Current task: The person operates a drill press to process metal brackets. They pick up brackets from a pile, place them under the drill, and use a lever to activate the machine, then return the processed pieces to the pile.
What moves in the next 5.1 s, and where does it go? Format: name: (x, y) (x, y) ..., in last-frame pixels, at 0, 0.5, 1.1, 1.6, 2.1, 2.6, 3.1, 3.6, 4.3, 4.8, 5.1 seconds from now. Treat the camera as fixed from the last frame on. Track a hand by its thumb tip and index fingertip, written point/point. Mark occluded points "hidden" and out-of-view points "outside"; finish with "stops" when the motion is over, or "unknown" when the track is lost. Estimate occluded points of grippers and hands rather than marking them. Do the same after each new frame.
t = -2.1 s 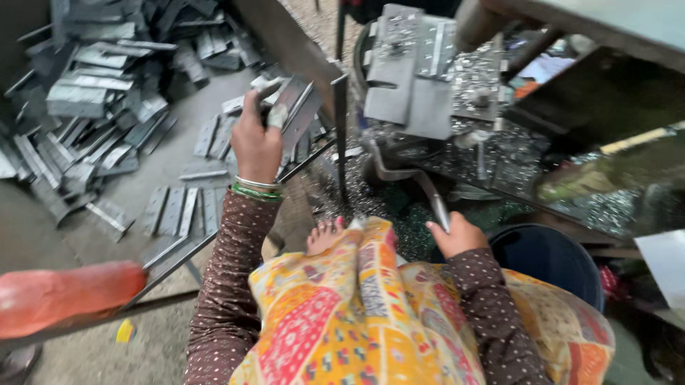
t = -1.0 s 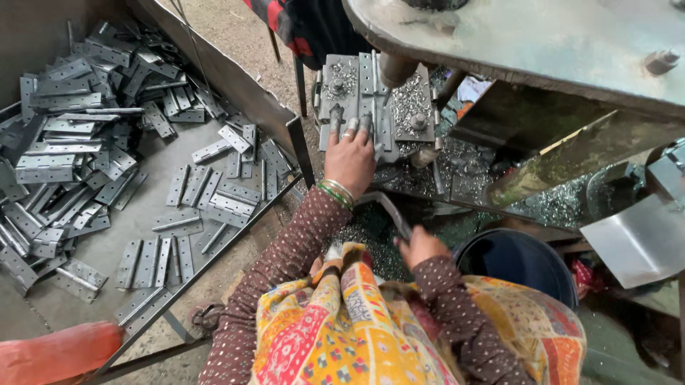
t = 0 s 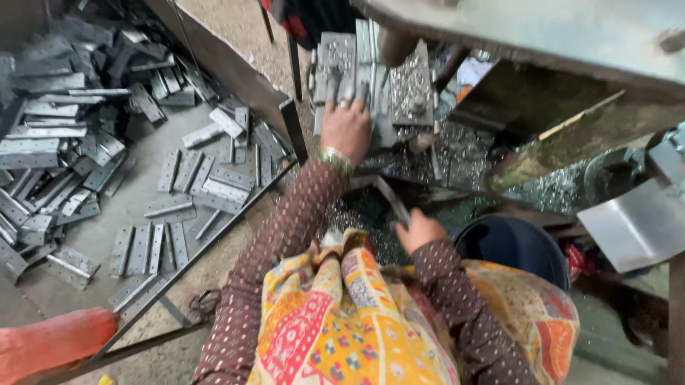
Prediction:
perforated steel hinge: (372, 89) (373, 68) (379, 125) (363, 117) (378, 124) (374, 111) (375, 92) (372, 78) (381, 69) stops
perforated steel hinge: (222, 196) (222, 196) (222, 196) (222, 196) (222, 196) (222, 196) (222, 196) (222, 196) (220, 208) (223, 203) (292, 143)
left hand: (369, 123)/(365, 109) (365, 113)/(362, 103) (377, 159)/(373, 151) (386, 144)/(382, 128) (391, 145)/(372, 122) (369, 132)/(366, 114) (370, 118)/(369, 107) (367, 125)/(365, 116) (231, 205)/(214, 194) (221, 202)/(216, 188) (289, 167)/(297, 153)

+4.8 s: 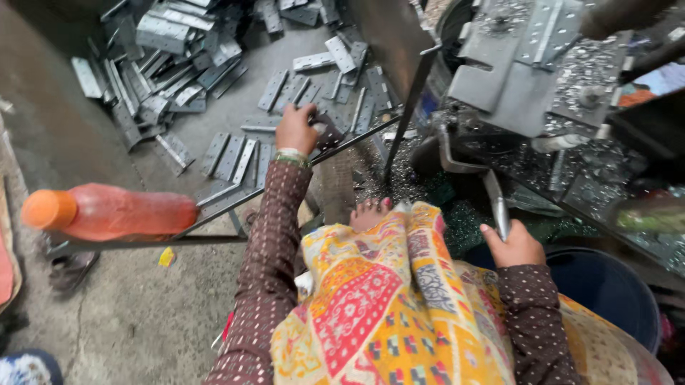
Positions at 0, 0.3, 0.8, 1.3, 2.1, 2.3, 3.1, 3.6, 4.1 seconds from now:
bent metal lever handle: (495, 192) (499, 193) (496, 191) (494, 187) (484, 194) (493, 191) (483, 195) (480, 195) (502, 196)
perforated steel hinge: (549, 32) (549, 32) (549, 32) (560, 3) outside outside hidden hidden hidden
perforated steel hinge: (324, 128) (463, 86) (551, 84) (558, 69) (567, 56) (559, 58) (566, 43) (573, 26) (559, 136)
left hand: (315, 126)/(314, 110) (415, 113)/(431, 100) (506, 119)/(506, 110) (514, 109)/(512, 104) (523, 103)/(517, 98) (507, 101)/(511, 93) (510, 89)/(511, 83) (522, 69)/(516, 72) (514, 153)/(517, 141)
right hand: (483, 227)/(502, 233) (487, 224)/(508, 231) (486, 222)/(508, 229) (487, 222)/(506, 229) (475, 219)/(494, 220) (485, 223)/(503, 229) (473, 219)/(490, 223) (471, 217)/(491, 217) (489, 219)/(512, 225)

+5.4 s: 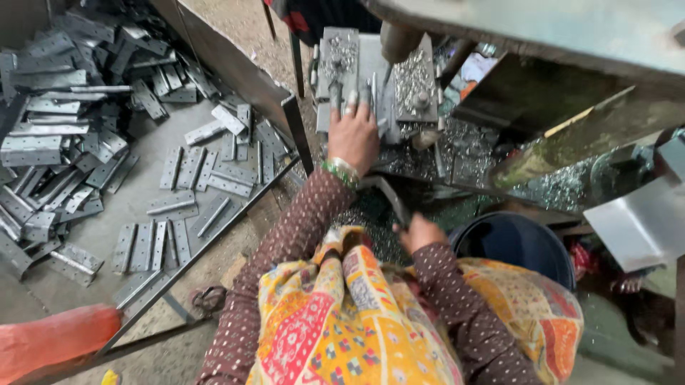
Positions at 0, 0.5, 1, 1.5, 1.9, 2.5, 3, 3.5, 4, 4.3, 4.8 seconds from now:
perforated steel hinge: (375, 102) (371, 79) (372, 61) (368, 65) (368, 65) (368, 65) (368, 65) (368, 65) (368, 65) (371, 49) (368, 46)
perforated steel hinge: (228, 119) (228, 119) (228, 119) (228, 119) (224, 112) (245, 180) (228, 172) (255, 139) (372, 120) (374, 100) (374, 95)
perforated steel hinge: (203, 132) (203, 132) (203, 132) (203, 132) (191, 136) (200, 145) stops
left hand: (369, 129)/(367, 111) (364, 110)/(363, 107) (366, 106)/(365, 100) (283, 113)/(263, 101) (227, 129)/(237, 115) (230, 188)/(222, 174) (256, 188)/(231, 174) (256, 162)/(253, 145) (379, 156)/(364, 132) (378, 127)/(368, 105) (372, 120)/(366, 113)

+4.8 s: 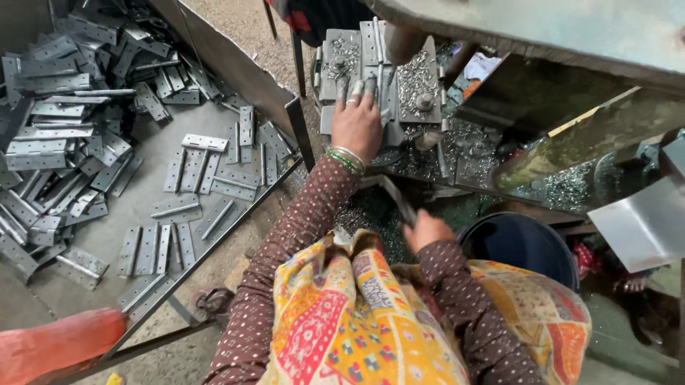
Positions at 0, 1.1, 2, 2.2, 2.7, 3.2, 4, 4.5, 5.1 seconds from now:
perforated steel hinge: (380, 92) (380, 53) (369, 112) (357, 115) (377, 107) (380, 87) (379, 61) stops
perforated steel hinge: (246, 125) (246, 125) (246, 125) (246, 125) (246, 125) (246, 125) (246, 125) (243, 119) (239, 112)
left hand: (377, 118)/(371, 111) (376, 86)/(373, 83) (381, 138)/(379, 119) (374, 141)/(352, 124) (371, 131)/(371, 100) (378, 115)/(372, 103) (373, 102)/(371, 95) (251, 116)/(231, 109) (236, 126)/(229, 107)
right hand: (405, 231)/(420, 228) (395, 220)/(409, 219) (399, 223)/(421, 223) (399, 223)/(420, 222) (392, 229)/(407, 226) (392, 224)/(407, 219) (404, 226)/(421, 229) (403, 225)/(422, 224) (400, 224)/(422, 223)

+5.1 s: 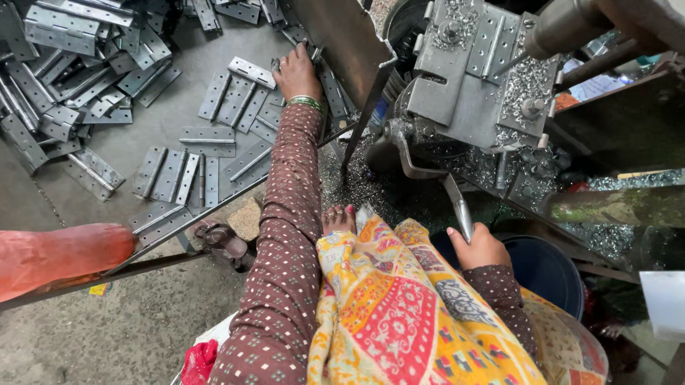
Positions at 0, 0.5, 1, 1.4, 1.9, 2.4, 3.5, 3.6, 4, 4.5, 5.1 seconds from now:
bent metal lever handle: (455, 199) (456, 203) (454, 197) (449, 198) (442, 194) (440, 195) (434, 202) (437, 197) (455, 203) (455, 201) (442, 202)
perforated steel hinge: (492, 46) (492, 46) (492, 46) (504, 17) (497, 16) (493, 16) hidden hidden hidden hidden hidden
perforated steel hinge: (308, 56) (350, 48) (487, 121) (499, 85) (490, 84) (486, 79) (498, 44) (503, 36) (486, 154) (469, 98) (480, 94)
left hand: (301, 71)/(300, 46) (342, 80)/(333, 63) (477, 166)/(459, 126) (473, 122)/(473, 97) (466, 121)/(468, 97) (468, 110)/(468, 88) (471, 82)/(467, 77) (466, 86)/(462, 84) (469, 174)/(475, 159) (478, 119)/(485, 93) (463, 128)/(466, 105)
right hand: (452, 230)/(471, 235) (449, 231)/(469, 238) (449, 227)/(468, 233) (445, 226)/(462, 233) (438, 225)/(450, 230) (436, 228)/(450, 236) (432, 221)/(446, 222) (430, 223)/(444, 227) (448, 227)/(469, 233) (449, 226)/(469, 233) (438, 228)/(455, 230)

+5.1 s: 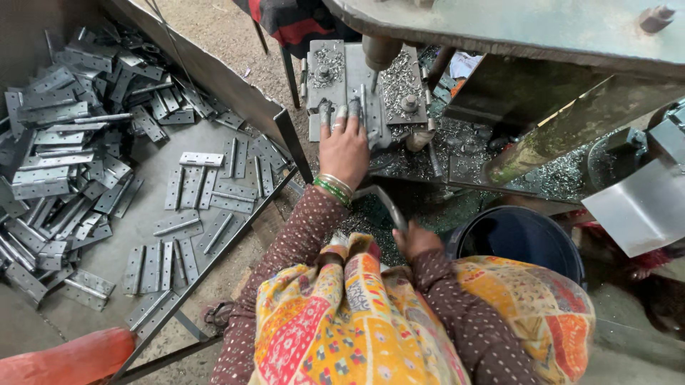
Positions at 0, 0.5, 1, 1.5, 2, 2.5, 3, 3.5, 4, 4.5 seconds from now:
perforated steel hinge: (364, 110) (363, 102) (361, 83) (362, 73) stops
perforated steel hinge: hidden hidden hidden hidden hidden (251, 145) (313, 101) (344, 121) (364, 134) (372, 141)
left hand: (361, 140)/(357, 122) (361, 129)/(358, 119) (362, 120)/(357, 109) (365, 113)/(360, 110) (245, 168)/(230, 159) (266, 154)/(244, 149) (307, 127)/(308, 104) (329, 143)/(329, 115) (363, 158)/(354, 135) (357, 165)/(361, 142)
right hand: (395, 230)/(413, 226) (394, 232)/(409, 231) (393, 229)/(409, 226) (395, 232)/(410, 231) (397, 234)/(415, 231) (395, 230)/(415, 229) (395, 231)/(416, 231) (396, 231)/(417, 231) (398, 232)/(418, 231) (400, 210)/(412, 191)

